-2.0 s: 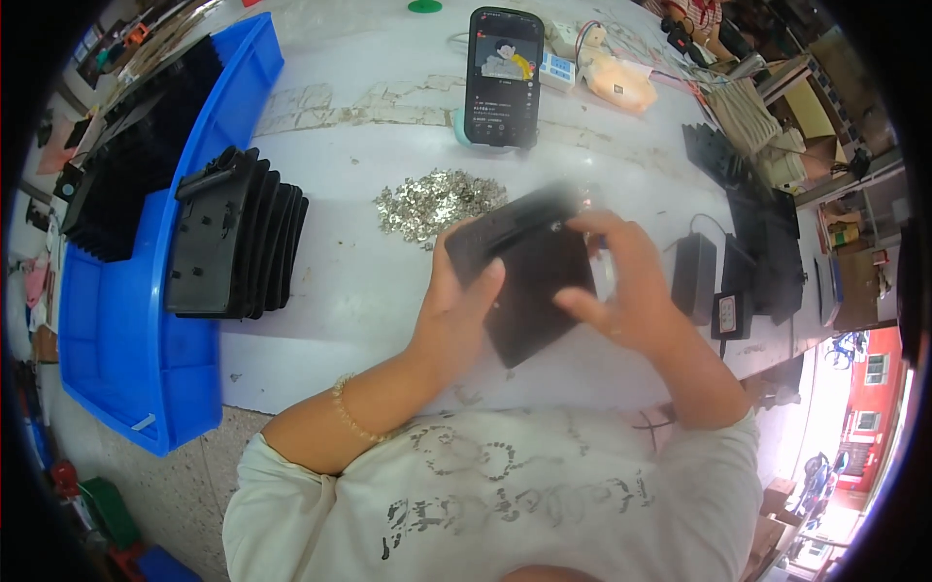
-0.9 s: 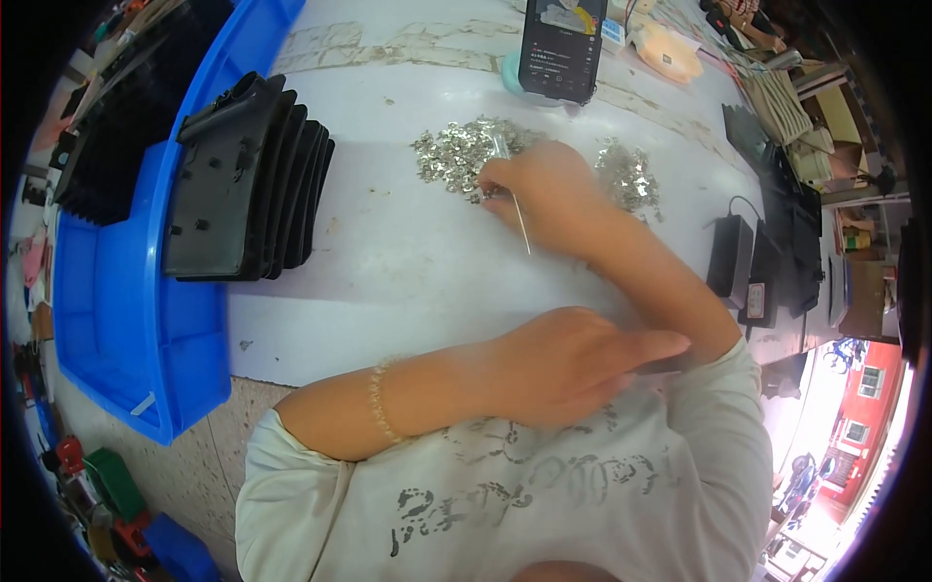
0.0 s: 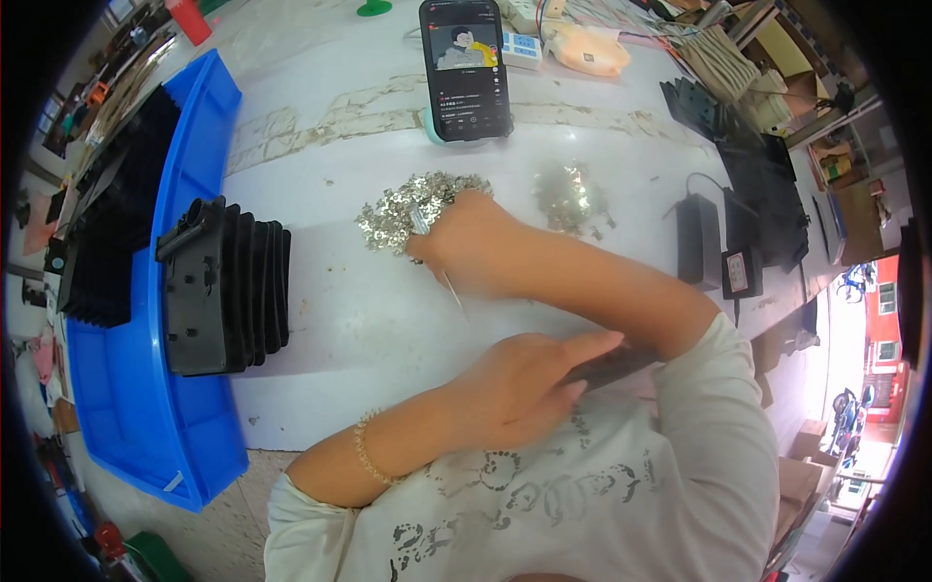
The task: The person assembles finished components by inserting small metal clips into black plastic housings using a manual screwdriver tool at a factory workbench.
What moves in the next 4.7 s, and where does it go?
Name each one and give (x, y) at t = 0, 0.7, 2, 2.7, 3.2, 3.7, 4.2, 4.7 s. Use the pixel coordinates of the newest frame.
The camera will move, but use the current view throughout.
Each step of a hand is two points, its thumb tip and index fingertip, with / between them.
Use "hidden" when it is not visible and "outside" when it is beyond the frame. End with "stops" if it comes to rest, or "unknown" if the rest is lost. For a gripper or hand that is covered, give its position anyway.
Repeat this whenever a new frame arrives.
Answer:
black plastic housing: (604, 370) (531, 328) (525, 373) (522, 374) (526, 362) (527, 348) stops
small screwdriver with clear handle: (438, 265) (601, 238) (561, 276) (556, 285) (602, 225) (612, 244) (585, 266) (607, 278)
left hand: (573, 385)/(612, 332) (517, 287)/(522, 239) (528, 320)/(545, 273) (517, 311)/(551, 282) (525, 292)/(555, 283) (516, 277)/(544, 266) (516, 273)/(541, 262) (514, 274)/(538, 261)
right hand: (445, 261)/(442, 253) (553, 227)/(552, 224) (537, 294)/(539, 289) (533, 298)/(535, 294) (599, 261)/(560, 214) (592, 253)/(573, 201) (563, 281)/(572, 230) (603, 288)/(598, 269)

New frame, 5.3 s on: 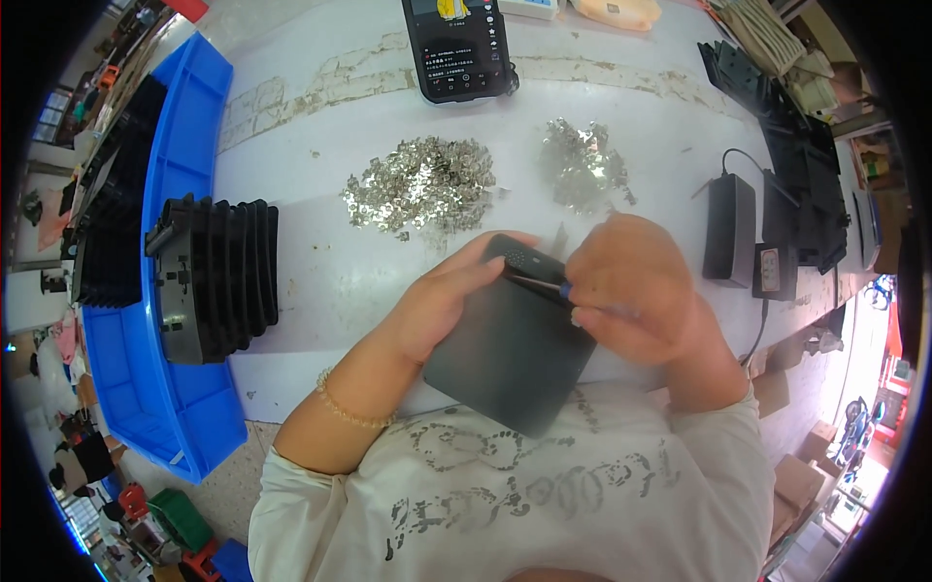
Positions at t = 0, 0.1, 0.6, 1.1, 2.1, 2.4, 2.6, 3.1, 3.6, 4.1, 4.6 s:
black plastic housing: (510, 338) (508, 337) (504, 334) (509, 330) (510, 332) (521, 320) (523, 321) (522, 323) (514, 326) (548, 334) (544, 335)
small screwdriver with clear handle: (571, 292) (568, 299) (561, 294) (572, 287) (573, 293) (580, 265) (573, 260) (552, 262) (516, 284) hidden hidden
left hand: (502, 260)/(536, 242) (501, 259)/(535, 241) (497, 253)/(531, 239) (484, 237)/(523, 228) (495, 249)/(527, 239) (506, 260)/(522, 227) (527, 286)/(523, 225) (530, 289)/(521, 228) (517, 287)/(501, 234) (542, 312)/(528, 254) (535, 318)/(531, 262)
right hand: (583, 304)/(588, 302) (584, 316)/(584, 310) (582, 309)/(579, 305) (579, 307)/(577, 287) (574, 306)/(578, 294) (690, 247)/(652, 272) (703, 212)/(657, 252) (655, 226)/(622, 262) (631, 259)/(596, 293) (629, 204)/(628, 199) (513, 191)/(510, 184)

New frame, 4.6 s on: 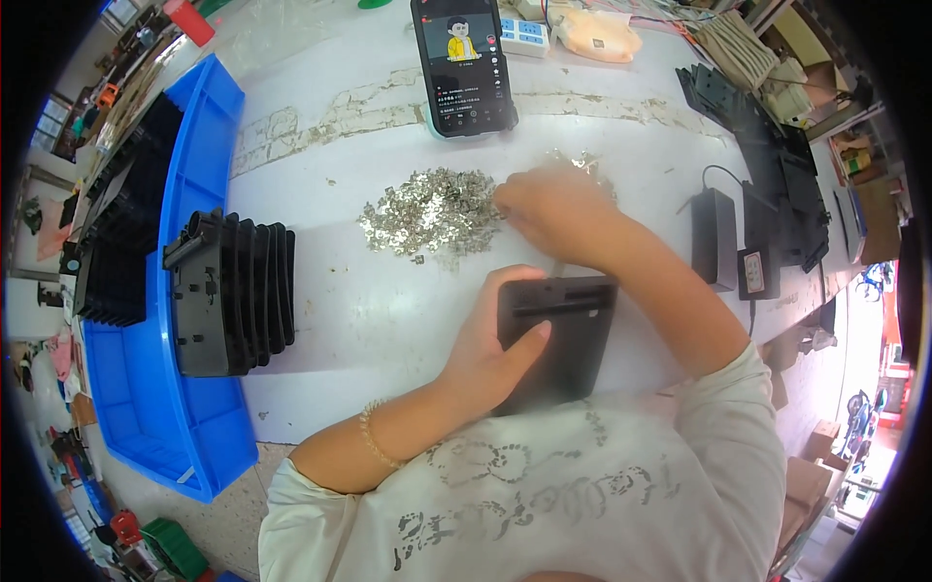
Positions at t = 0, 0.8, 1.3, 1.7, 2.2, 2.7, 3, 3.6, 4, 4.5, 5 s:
black plastic housing: (553, 342) (555, 340) (555, 341) (559, 341) (538, 322) (514, 290) (510, 288) (523, 300) (524, 288) stops
small screwdriver with clear handle: hidden hidden hidden hidden hidden (627, 246) (610, 261) (587, 278) (579, 288) (574, 279) (569, 278)
small metal spring clip: hidden hidden hidden hidden (569, 166) (566, 235) (555, 252) (526, 252) hidden hidden hidden
left hand: (544, 326)/(538, 277) (549, 326)/(541, 273) (548, 324)/(538, 274) (553, 326)/(544, 275) (525, 305)/(513, 256) (489, 287)/(454, 234) (490, 301)/(449, 243) (508, 311)/(476, 252) (515, 315)/(485, 260) stops
right hand: (516, 216)/(514, 210) (516, 223)/(519, 214) (536, 214)/(536, 208) (527, 205)/(523, 195) (560, 186)/(559, 184) (578, 238)/(582, 236) (564, 258)/(562, 253) (547, 264)/(548, 257) (554, 278)/(558, 271) (545, 271)/(555, 259) (549, 273)/(555, 262)

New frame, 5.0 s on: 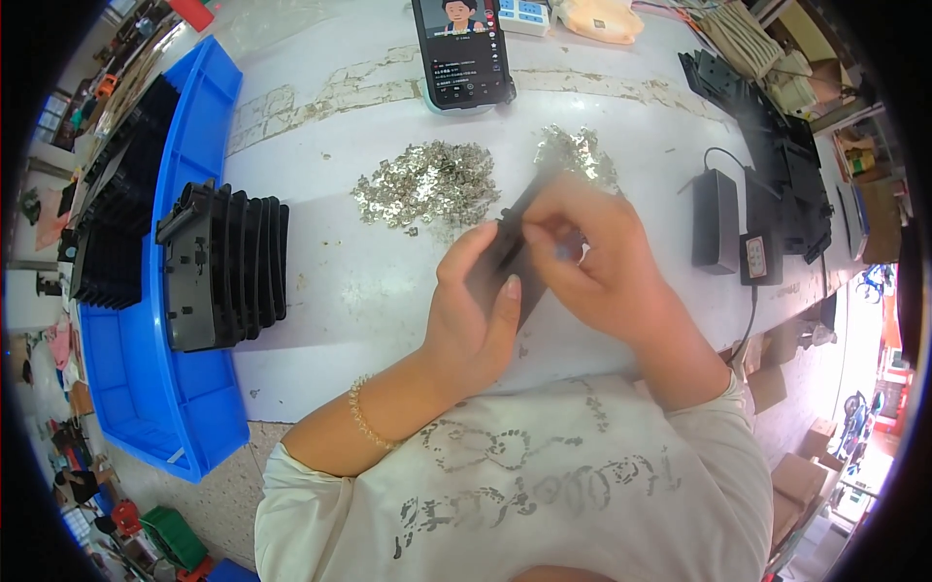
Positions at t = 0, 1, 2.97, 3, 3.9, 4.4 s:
black plastic housing: (518, 259) (533, 282) (534, 320) stops
small screwdriver with clear handle: (565, 247) hidden (610, 236) (609, 236) (595, 243) (592, 247)
left hand: (512, 285)/(478, 225) (518, 297)/(494, 224) (509, 258)/(496, 254) stops
right hand: (545, 243)/(551, 230) (548, 235)/(556, 195) (727, 187)/(689, 226) (724, 190)/(685, 227) (694, 192)/(655, 226) (676, 232)/(652, 250)

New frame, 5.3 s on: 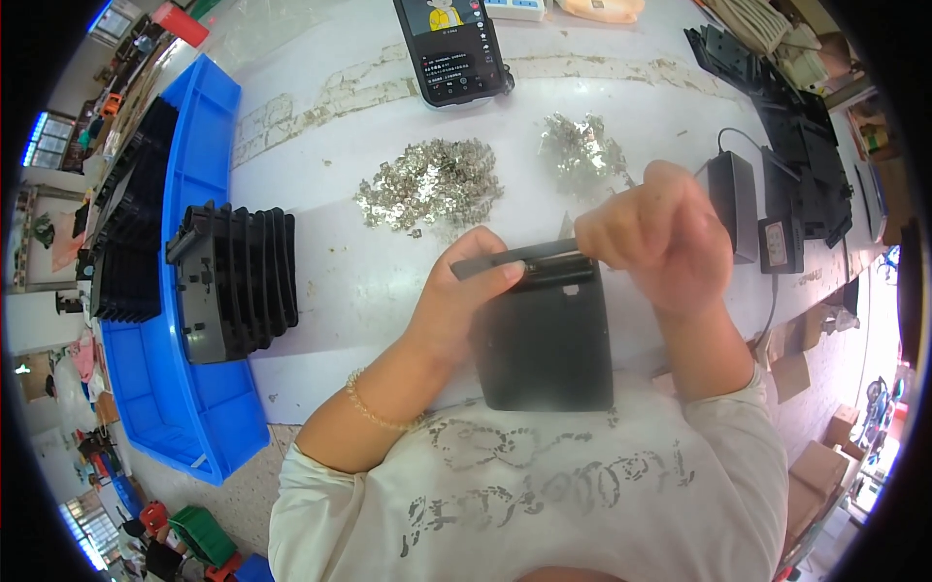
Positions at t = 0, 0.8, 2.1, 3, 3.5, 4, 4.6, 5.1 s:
black plastic housing: (542, 326) (544, 312) (543, 326) (545, 328) (549, 307) (560, 285) (575, 271) (568, 266)
small screwdriver with clear handle: (588, 252) (612, 239) (571, 262) (586, 281) hidden hidden (648, 174) (654, 166)
left hand: (517, 263)/(500, 265) (519, 251)/(497, 258) (532, 274)/(529, 248) (534, 278)/(532, 252) (528, 265)/(533, 243) (511, 263)/(519, 234) (522, 271)/(527, 225) (503, 259)/(515, 222)
right hand: (707, 206)/(659, 243) (758, 201)/(705, 222) (640, 219)/(640, 243) (650, 254)/(647, 269) (618, 156)/(633, 120) (626, 180)/(631, 165) (633, 177)/(635, 171) (642, 160)/(623, 146)

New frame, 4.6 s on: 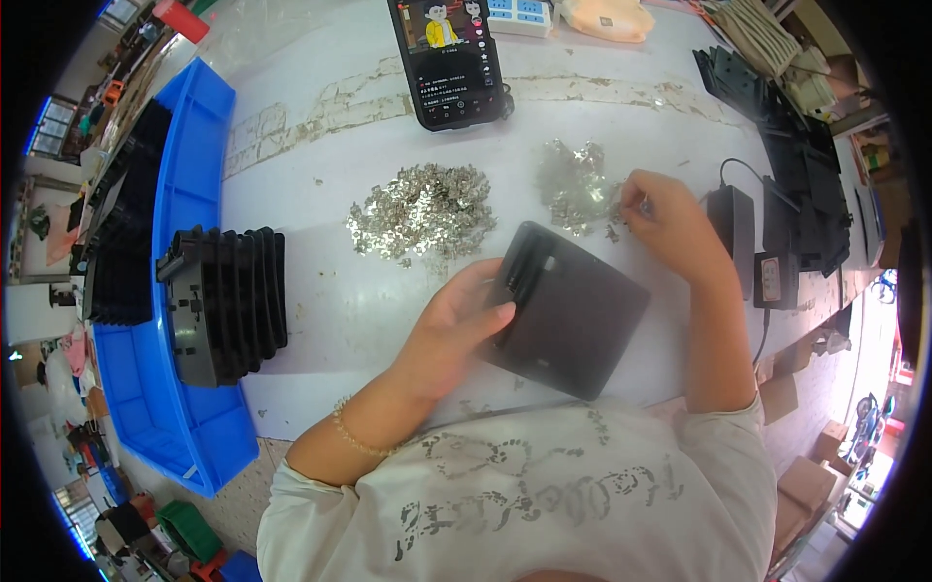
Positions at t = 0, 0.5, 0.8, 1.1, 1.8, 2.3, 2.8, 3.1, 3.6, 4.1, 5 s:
black plastic housing: (565, 311) (558, 304) (556, 314) (551, 311) (547, 323) (550, 330) (553, 331) (560, 331) (557, 348) (541, 349) (542, 349)
small screwdriver with clear handle: (647, 207) (654, 202) (661, 200) (660, 213) (613, 244) (574, 269) (577, 266) (580, 269) (586, 275) (559, 290) (536, 297)
left hand: (511, 310)/(519, 260) (492, 295)/(507, 256) (484, 294)/(502, 260) (488, 298)/(503, 274) (506, 298)/(513, 285) (517, 309)/(524, 292) (515, 305)/(523, 290) (510, 308)/(522, 284) (522, 338)/(523, 266) (517, 328)/(526, 272) (517, 321)/(526, 277)
right hand: (631, 209)/(633, 204) (642, 194)/(623, 180) (640, 187)/(629, 176) (624, 195)/(621, 191) (562, 251)/(564, 244) (568, 265)/(573, 257) (560, 259)/(569, 250) (554, 262)/(564, 253) (546, 270)/(562, 264) (652, 246)/(623, 273) (601, 290)/(599, 307)

